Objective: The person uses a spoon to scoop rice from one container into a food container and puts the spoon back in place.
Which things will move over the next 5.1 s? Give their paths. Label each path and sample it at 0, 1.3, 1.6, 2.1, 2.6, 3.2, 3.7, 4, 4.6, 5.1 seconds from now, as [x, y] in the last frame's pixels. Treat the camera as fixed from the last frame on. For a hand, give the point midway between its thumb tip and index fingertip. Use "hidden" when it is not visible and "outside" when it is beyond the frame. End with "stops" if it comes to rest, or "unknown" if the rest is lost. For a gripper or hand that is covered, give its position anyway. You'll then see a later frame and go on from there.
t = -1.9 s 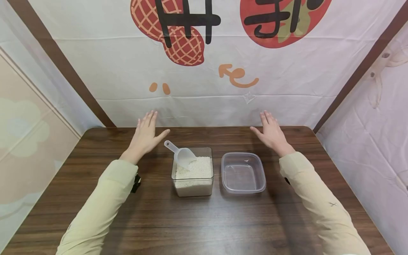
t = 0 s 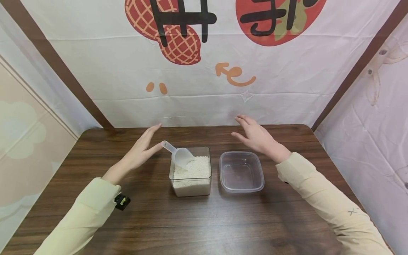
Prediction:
left hand: [155, 133] [162, 149] [164, 151] [168, 156] [171, 158] [174, 160] stops
right hand: [226, 126] [205, 130] [197, 131] [184, 133] [171, 136] [162, 139] [159, 142] [157, 144] [156, 148] [168, 146]

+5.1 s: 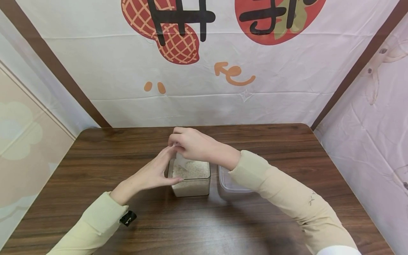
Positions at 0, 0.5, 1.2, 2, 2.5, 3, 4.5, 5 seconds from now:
translucent plastic scoop: [181, 159] [188, 156] [192, 157] [198, 151] [202, 148] [203, 148] [204, 154] [202, 156]
right hand: [167, 147] [183, 151] [194, 152] [204, 144] [205, 144] [204, 141] [191, 143] [191, 145]

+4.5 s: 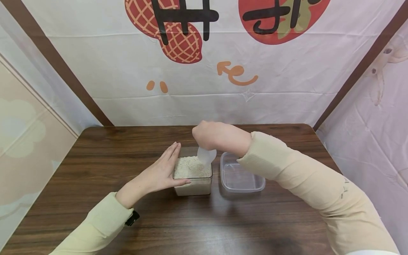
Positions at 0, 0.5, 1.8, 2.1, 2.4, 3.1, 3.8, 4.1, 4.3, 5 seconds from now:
translucent plastic scoop: [207, 154] [205, 156] [200, 161] [199, 163] [198, 164] [193, 166] stops
right hand: [194, 143] [193, 145] [201, 150] [198, 154] [193, 158] [192, 163] [190, 163] [191, 162] stops

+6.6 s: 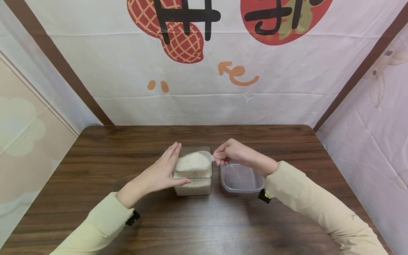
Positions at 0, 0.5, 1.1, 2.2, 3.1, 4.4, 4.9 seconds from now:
translucent plastic scoop: [199, 160] [202, 158] [208, 154] [225, 151] [240, 154] [248, 163] [248, 163]
right hand: [205, 157] [208, 155] [215, 153] [233, 151] [248, 154] [255, 162] [254, 163]

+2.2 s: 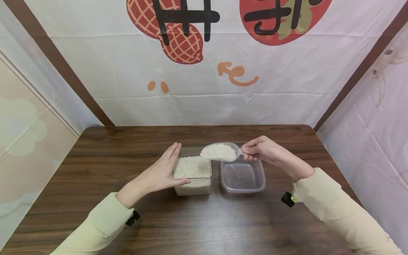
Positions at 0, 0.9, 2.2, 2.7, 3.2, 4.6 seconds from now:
translucent plastic scoop: [225, 152] [240, 154] [248, 163] [248, 164] [249, 165] [247, 151]
right hand: [233, 151] [248, 155] [255, 163] [255, 163] [255, 164] [251, 151]

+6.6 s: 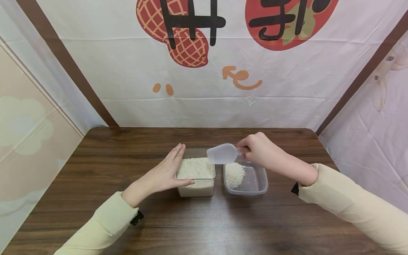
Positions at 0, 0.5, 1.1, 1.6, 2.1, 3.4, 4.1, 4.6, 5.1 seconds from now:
translucent plastic scoop: [225, 153] [221, 151] [215, 151] [210, 150] [206, 151] [202, 159] stops
right hand: [240, 152] [233, 148] [220, 147] [208, 141] [202, 144] [196, 150] [201, 157] [201, 155] [201, 153]

